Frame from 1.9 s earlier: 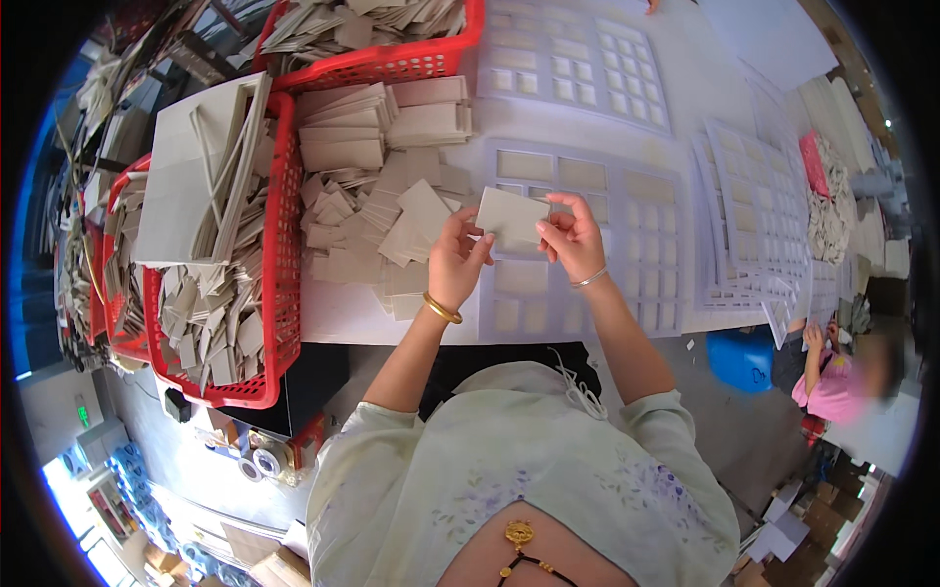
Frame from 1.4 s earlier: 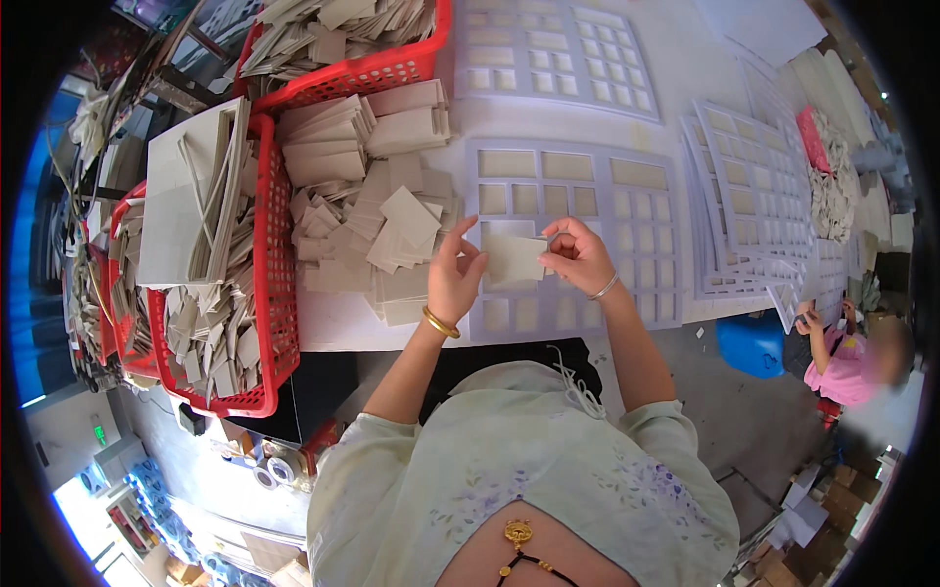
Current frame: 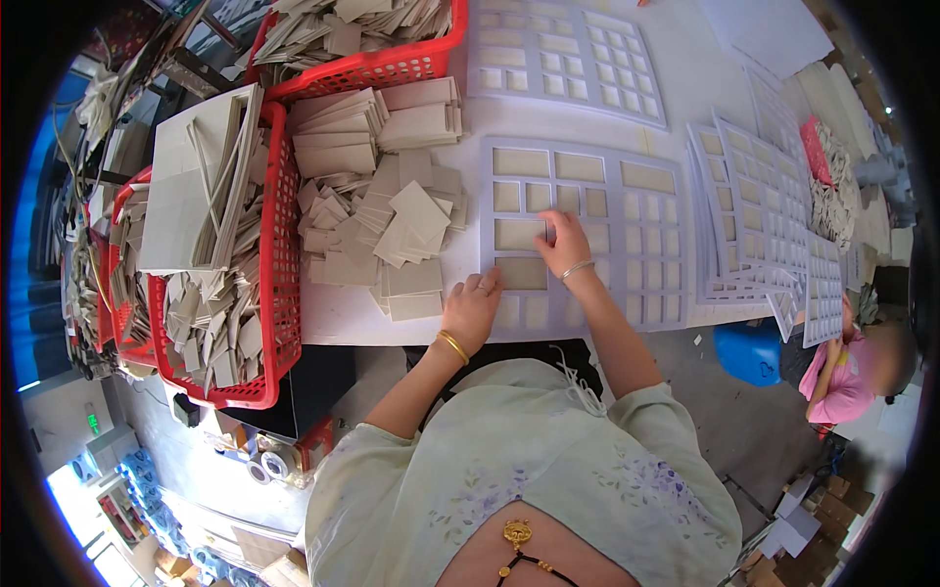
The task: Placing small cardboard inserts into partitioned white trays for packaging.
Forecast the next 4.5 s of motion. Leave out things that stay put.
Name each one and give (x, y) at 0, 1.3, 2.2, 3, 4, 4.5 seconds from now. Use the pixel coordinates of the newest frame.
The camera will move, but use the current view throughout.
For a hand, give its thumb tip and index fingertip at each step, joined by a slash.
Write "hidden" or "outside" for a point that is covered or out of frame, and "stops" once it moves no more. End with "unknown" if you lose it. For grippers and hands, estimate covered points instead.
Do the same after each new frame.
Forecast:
small cardboard insert: hidden hidden hidden (558, 223) (573, 271) (548, 306)
left hand: (488, 300)/(496, 286) (367, 265)/(345, 248) (330, 195)/(323, 178) (317, 192)/(318, 187) (500, 280)/(500, 274) (509, 297)/(516, 293)
right hand: (539, 234)/(541, 219) (369, 233)/(353, 220) (350, 172)/(347, 164) (578, 231)/(578, 227) (580, 277)/(581, 263) (545, 305)/(544, 298)

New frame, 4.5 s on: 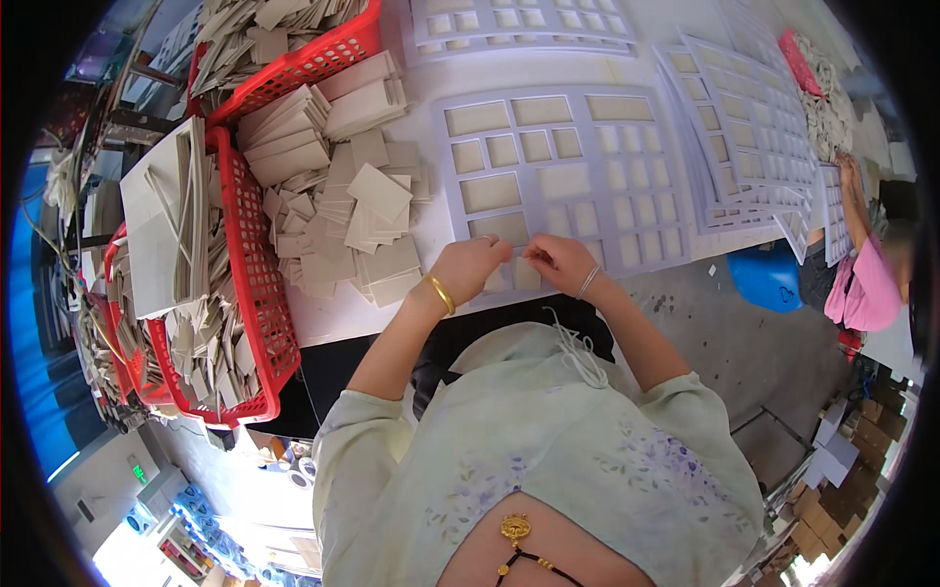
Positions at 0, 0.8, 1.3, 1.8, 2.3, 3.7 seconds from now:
white partitioned tray: (562, 186) (562, 186) (565, 185) (588, 167) (706, 125) (753, 126)
stack of white partitioned trays: (519, 21) (519, 21) (519, 21) (519, 21) (519, 21) outside
left hand: (493, 260)/(500, 255) (487, 305)/(494, 286) (467, 297)/(457, 265) (481, 290)/(461, 257) (491, 283)/(471, 249) (463, 84)/(435, 83)
right hand: (534, 262)/(531, 254) (534, 284)/(523, 275) (666, 239)/(682, 225) (712, 234)/(703, 227) (803, 191)/(797, 192) (610, 44)/(602, 51)

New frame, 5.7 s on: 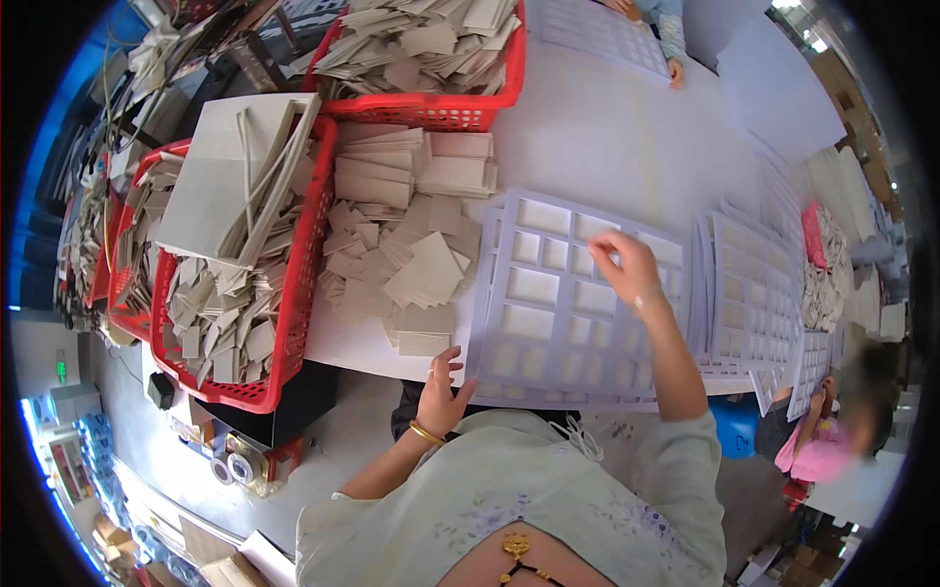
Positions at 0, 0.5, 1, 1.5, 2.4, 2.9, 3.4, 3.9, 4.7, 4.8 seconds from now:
long cardboard insert: (452, 173) (456, 173) (586, 178) (658, 253) stops
rectangular cardboard insert: hidden hidden hidden hidden hidden hidden hidden (471, 80) (576, 219) (557, 204)
rectangular cardboard insert: hidden hidden hidden hidden hidden hidden (471, 66) (465, 61) (618, 217) (642, 198)
left hand: (472, 381)/(455, 349) (448, 375)/(431, 346) (462, 368)/(449, 336) (484, 368)/(478, 329) (482, 366)/(471, 328) (448, 350)/(435, 316) (455, 345)/(443, 313) (455, 328)/(444, 297) (550, 231)/(544, 201) (530, 215)/(525, 191)
right hand: (596, 252)/(597, 246) (483, 191)/(486, 160) (616, 205)/(619, 175) (678, 273)/(683, 247) (628, 180)/(626, 176) (505, 81)/(498, 78) (490, 65)/(483, 59) (498, 77)/(497, 46) (637, 225)/(639, 221) (653, 218)/(655, 217)

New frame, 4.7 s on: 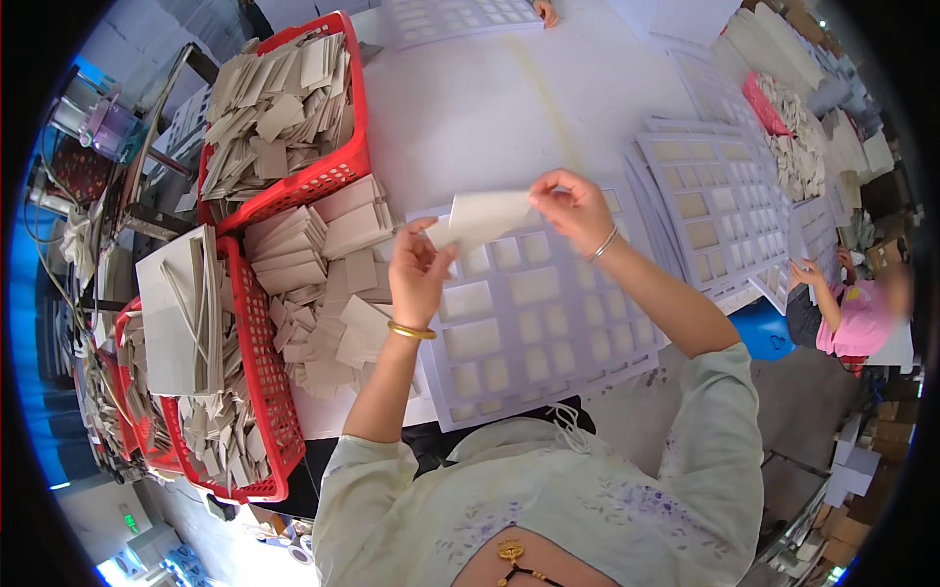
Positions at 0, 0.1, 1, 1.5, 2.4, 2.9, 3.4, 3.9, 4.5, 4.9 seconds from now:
rectangular cardboard insert: (492, 210) (515, 174) (509, 214) stops
small cardboard insert: hidden hidden hidden hidden hidden hidden (238, 475) (337, 375) (443, 264) (448, 266)
small cardboard insert: hidden hidden hidden hidden hidden hidden hidden (316, 341) (497, 244) (473, 259)
left hand: (449, 248)/(431, 221) (431, 237)/(416, 217) (431, 244)/(426, 226) (442, 263)/(437, 246) (277, 425)/(270, 419) (262, 471)/(243, 475) (257, 486)/(239, 490) (345, 398)/(320, 390) (432, 260)/(439, 258) (436, 271)/(453, 264)
right hand: (533, 200)/(535, 193) (550, 182)/(554, 179) (532, 220)/(531, 207) (530, 221)/(532, 212) (524, 216)/(516, 210) (265, 428)/(257, 419) (267, 433)/(262, 430) (354, 309)/(348, 301) (519, 237)/(518, 222) (490, 242)/(486, 238)

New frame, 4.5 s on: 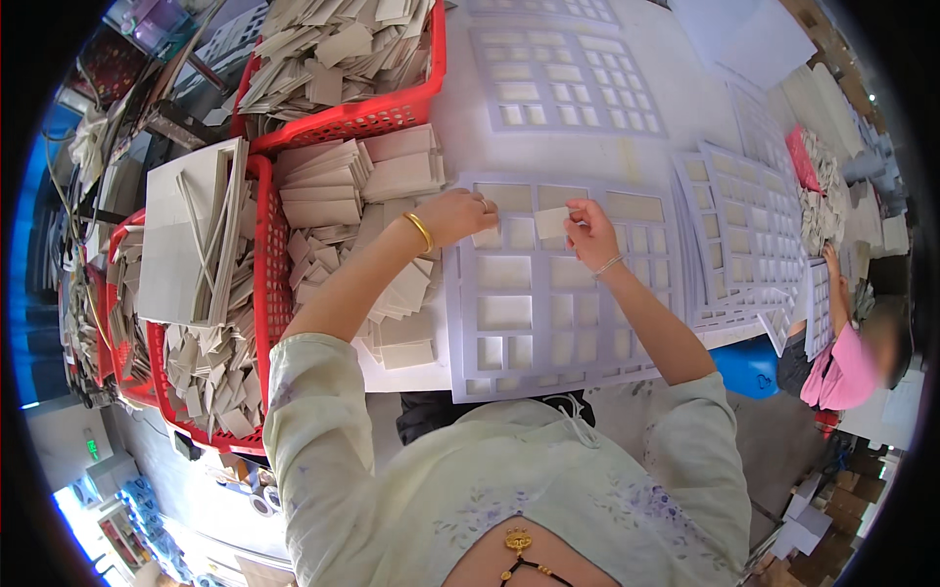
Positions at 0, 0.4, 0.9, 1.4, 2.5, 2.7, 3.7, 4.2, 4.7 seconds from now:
small cardboard insert: (552, 223) (525, 232) (513, 234) hidden hidden hidden hidden (520, 233) (520, 233)
small cardboard insert: hidden hidden hidden hidden (237, 415) (326, 366) (548, 234) stops
small cardboard insert: hidden hidden hidden hidden (240, 341) (392, 222) (590, 229) (580, 237) (580, 236)
left hand: (476, 225)/(483, 224) (475, 236)/(494, 233) (442, 332)/(452, 319) (242, 417)/(218, 417) (240, 422)/(230, 422) (319, 372)/(309, 369) (537, 218)/(539, 217) (481, 301)/(493, 294) (416, 368)/(401, 356)
right hand: (565, 222)/(566, 207) (535, 220)/(532, 215) (524, 232)/(524, 234) (460, 234)/(457, 233) (274, 324)/(272, 312) (414, 220)/(411, 206) (597, 219)/(590, 212) (580, 233)/(581, 237) (537, 238)/(537, 235)

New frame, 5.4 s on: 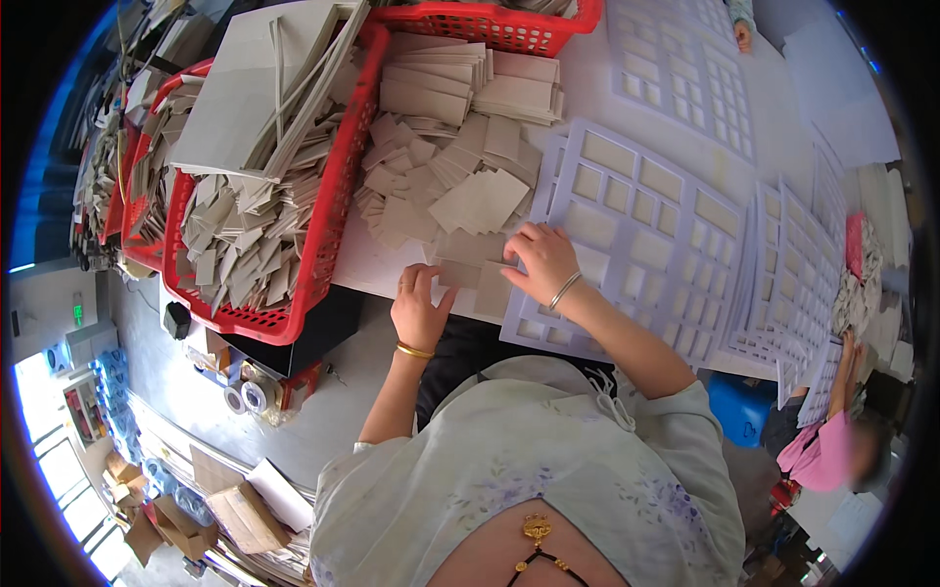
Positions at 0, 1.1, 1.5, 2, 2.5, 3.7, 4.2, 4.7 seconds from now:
rectangular cardboard insert: (495, 288) (636, 250) (592, 225) (586, 224) (588, 224) hidden hidden (581, 225)
rectangular cardboard insert: hidden (491, 201) (555, 244) (571, 262) stops
small cardboard insert: hidden hidden hidden hidden hidden hidden (439, 132) (546, 182)
small cardboard insert: hidden hidden hidden hidden hidden hidden (400, 141) (486, 219)
left hand: (449, 288)/(438, 272) (492, 185)/(494, 172) (529, 242)/(536, 215) (545, 266)/(550, 244) (549, 274)/(557, 258) (394, 202)/(393, 193) (395, 171)/(390, 149) (477, 229)/(471, 211)
right hand: (507, 276)/(515, 261) (648, 264)/(658, 248) (610, 235)/(618, 217) (611, 236)/(625, 213) (620, 257)/(614, 236) (465, 153)/(469, 148) (462, 138)/(464, 127) (560, 184)/(564, 174)

